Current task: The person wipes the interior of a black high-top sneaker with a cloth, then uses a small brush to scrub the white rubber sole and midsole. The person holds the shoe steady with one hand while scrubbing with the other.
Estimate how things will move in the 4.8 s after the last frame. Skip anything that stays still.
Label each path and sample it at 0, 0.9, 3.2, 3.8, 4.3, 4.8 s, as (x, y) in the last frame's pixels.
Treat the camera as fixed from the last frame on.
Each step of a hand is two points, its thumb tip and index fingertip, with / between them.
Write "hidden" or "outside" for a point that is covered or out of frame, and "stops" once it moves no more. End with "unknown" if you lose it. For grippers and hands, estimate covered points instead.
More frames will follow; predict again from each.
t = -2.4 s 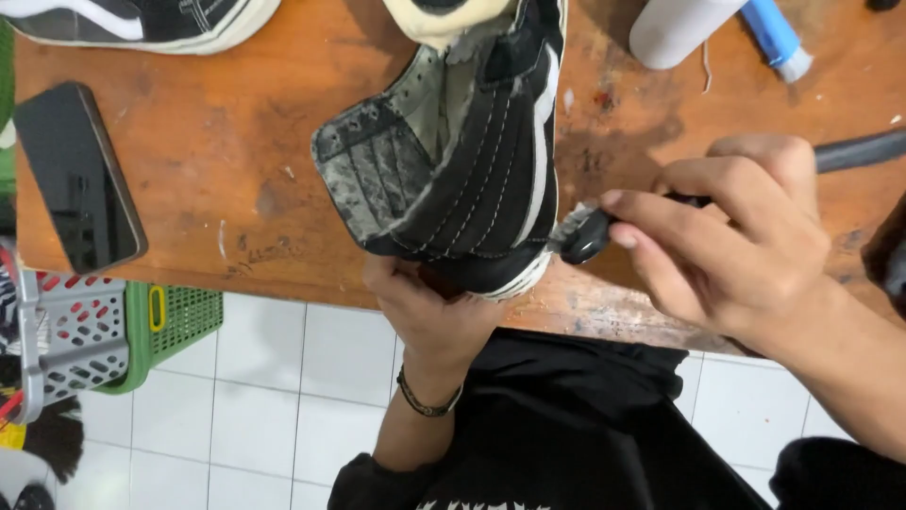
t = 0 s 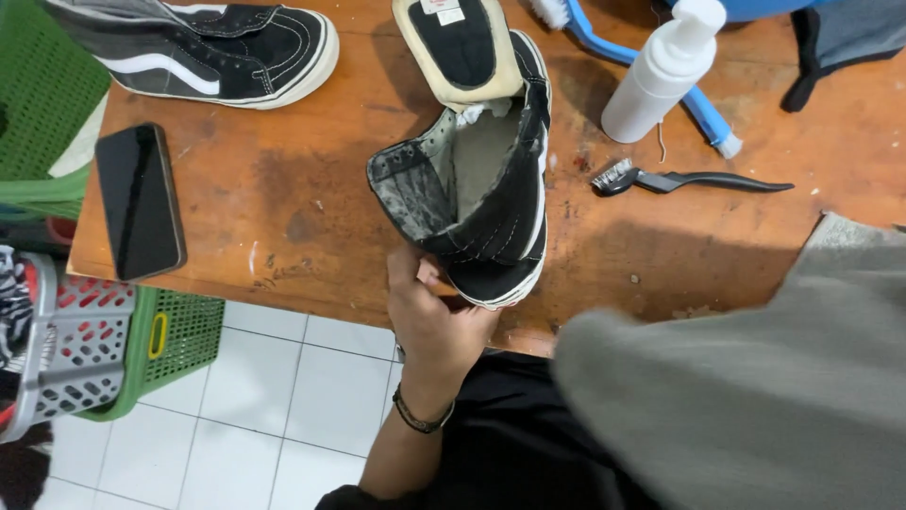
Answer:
black high-top sneaker with tongue pulled out: (478, 163) (457, 175) (478, 187) (518, 191) (526, 194) (509, 190)
light grey cloth: (757, 390) (698, 261) hidden hidden hidden hidden
left hand: (522, 286)/(437, 264) (474, 272)/(416, 262) (509, 282)/(415, 255) (503, 269)/(466, 259) (508, 272)/(470, 262) (501, 285)/(460, 270)
right hand: (733, 376)/(798, 328) (523, 306)/(534, 318) (809, 95)/(782, 71) (789, 102)/(798, 58) (792, 103)/(806, 59) (798, 103)/(809, 60)

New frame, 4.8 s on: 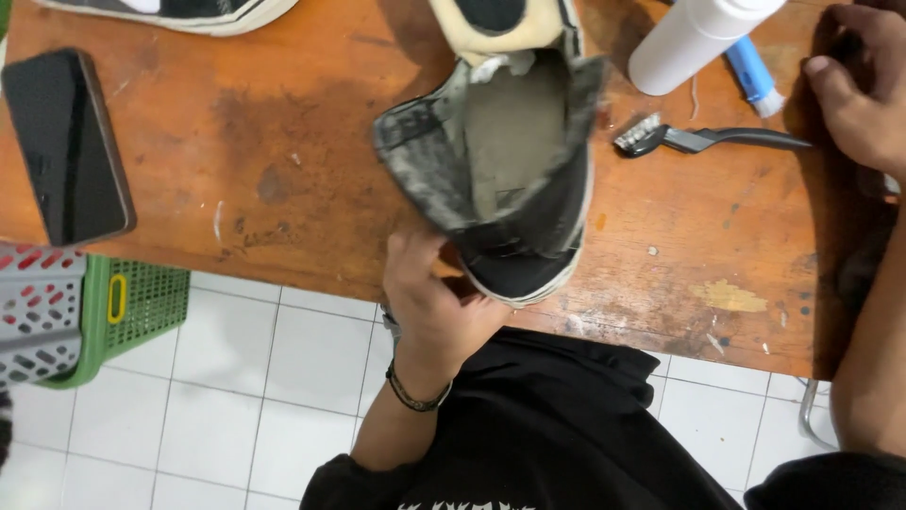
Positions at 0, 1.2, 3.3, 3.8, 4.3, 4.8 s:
black high-top sneaker with tongue pulled out: (507, 149) (468, 134) (467, 129) stops
white foam pump bottle: (694, 38) (694, 38) hidden outside (888, 22) outside
left hand: (494, 255)/(450, 241) (487, 239)/(390, 216) (511, 251)/(411, 231) (509, 252)/(411, 229) (498, 254)/(409, 235) (521, 255)/(418, 234)
right hand: (817, 59)/(838, 8) (772, 35)/outside unknown

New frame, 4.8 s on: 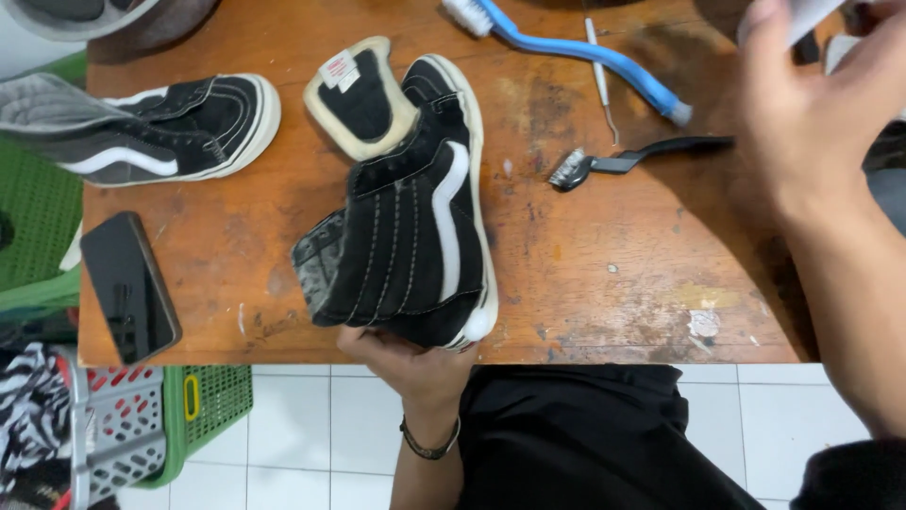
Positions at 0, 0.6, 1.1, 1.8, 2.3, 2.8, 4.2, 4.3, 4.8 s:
black high-top sneaker with tongue pulled out: (408, 205) (410, 207) (401, 202) (401, 196) (419, 192) (413, 201) (426, 189) (418, 192) (411, 197)
small black scrub brush: (644, 152) (644, 152) (644, 152) (654, 140) (667, 173) (637, 214) (635, 246) (646, 234) (655, 196)
white foam pump bottle: (807, 17) outside stops
long blue double-ended brush: (580, 50) (605, 26) (602, 8) outside stops
left hand: (486, 303)/(383, 306) (486, 307)/(379, 302) (471, 301)/(376, 302) (475, 311)/(352, 278) (498, 274)/(382, 277) (502, 279)/(380, 274) (501, 263)/(388, 266) (513, 269)/(385, 264) (503, 272)/(372, 264)
right hand: (779, 0)/(842, 3) (671, 55)/(658, 1) (688, 28)/(665, 15) (636, 169)/(650, 137) (665, 172)/(634, 177) (601, 258)/(593, 218) (559, 278)/(551, 274) (559, 277)/(572, 251) (556, 263)/(549, 248)

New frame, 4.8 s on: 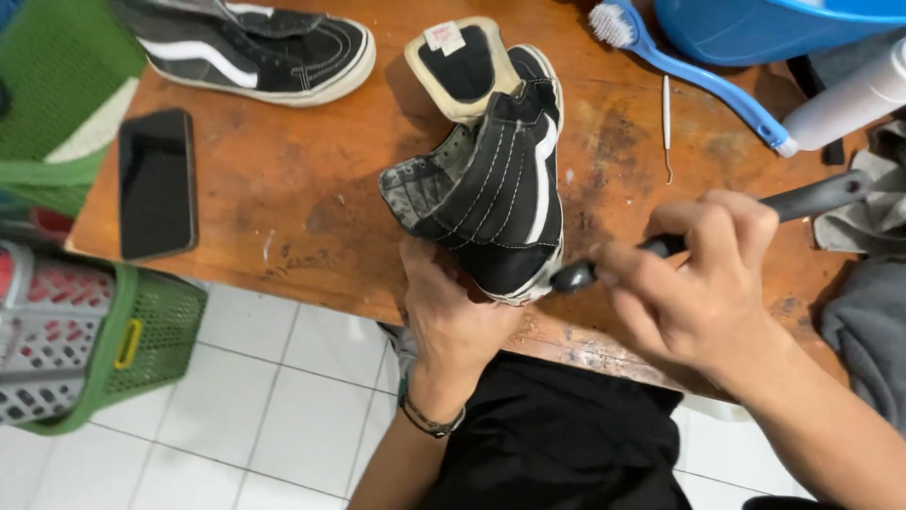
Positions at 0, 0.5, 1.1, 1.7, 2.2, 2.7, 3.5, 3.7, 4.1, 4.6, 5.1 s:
black high-top sneaker with tongue pulled out: (488, 173) (490, 181) (489, 177) (497, 182) (502, 178) (501, 181) (508, 181) (505, 186) (501, 186) (492, 182) (486, 188)
small black scrub brush: (708, 231) (687, 244) (672, 262) (697, 248) (698, 248) (702, 253) (702, 265) (698, 257) (668, 290) (661, 288) (660, 274)
left hand: (548, 269)/(432, 224) (525, 277)/(421, 228) (524, 277)/(437, 241) (544, 277)/(438, 244) (561, 274)/(463, 222) (549, 288)/(463, 241) (557, 287)/(465, 238) (554, 288)/(467, 248) (542, 284)/(464, 240) (521, 288)/(449, 245) (523, 284)/(453, 252)
right hand: (616, 262)/(609, 250) (596, 286)/(604, 278) (585, 317)/(576, 294) (595, 295)/(603, 275) (611, 298)/(610, 272) (611, 295)/(610, 271) (608, 295)/(616, 283) (606, 296)/(606, 270) (588, 327)/(588, 310) (549, 316)/(579, 310) (585, 301)/(583, 293)

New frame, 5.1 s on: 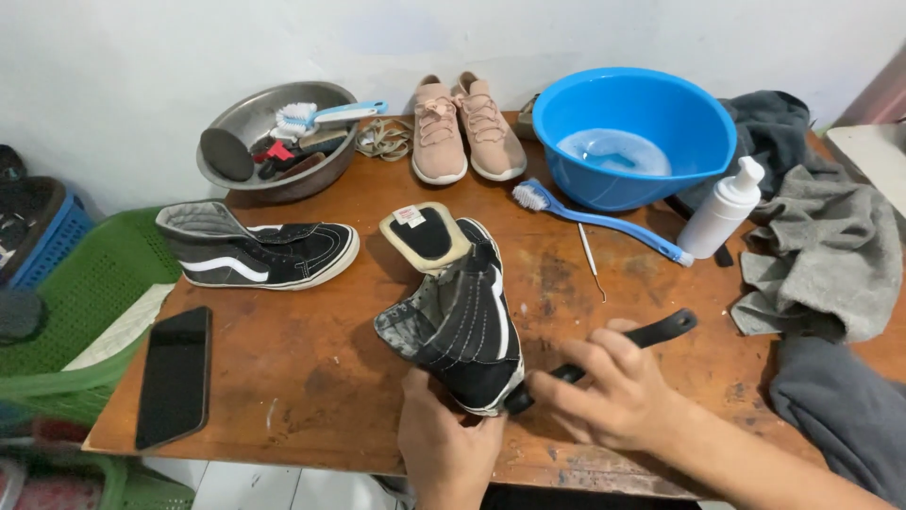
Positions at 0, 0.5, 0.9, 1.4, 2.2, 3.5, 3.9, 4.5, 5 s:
small black scrub brush: (600, 358) (610, 359) (623, 362) (627, 359) (605, 341) (624, 336) (609, 354) (623, 337) (614, 345)
left hand: (504, 390)/(440, 369) (502, 385)/(434, 351) (489, 394)/(419, 355) (500, 388)/(417, 356) (510, 388)/(406, 348) (513, 378)/(412, 326) (506, 391)/(414, 341) (519, 382)/(421, 329) (514, 390)/(415, 334)
right hand: (545, 388)/(542, 382) (540, 407)/(549, 385) (550, 411)/(548, 383) (524, 406)/(540, 377) (546, 389)/(541, 375) (554, 372)/(553, 360) (546, 419)/(539, 391) (548, 389)/(552, 368) (547, 392)/(550, 384)

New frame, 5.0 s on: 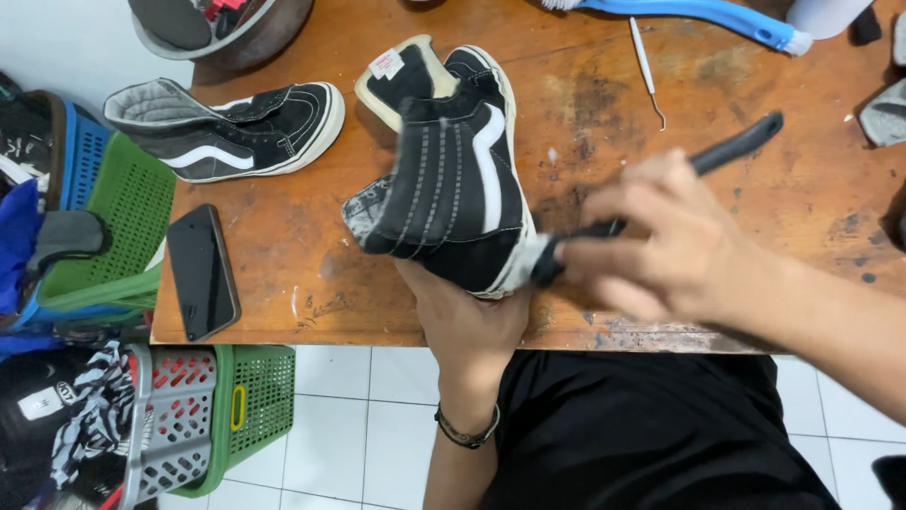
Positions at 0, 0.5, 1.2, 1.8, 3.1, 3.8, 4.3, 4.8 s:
small black scrub brush: (657, 195) (640, 213) (660, 185) (649, 211) (656, 189) (666, 152) (641, 226) (688, 208)
left hand: (534, 267)/(408, 221) (533, 266)/(421, 229) (543, 270)/(418, 230) (524, 261)/(431, 234) (537, 264)/(420, 226) (539, 260)/(438, 243) (536, 270)/(430, 234) (532, 263)/(430, 228)
right hand: (569, 268)/(572, 258) (579, 287)/(562, 280) (613, 238)/(596, 253) (601, 289)/(569, 279) (602, 256)/(582, 253) (603, 216)/(575, 210) (559, 310)/(542, 286) (595, 279)/(577, 265)

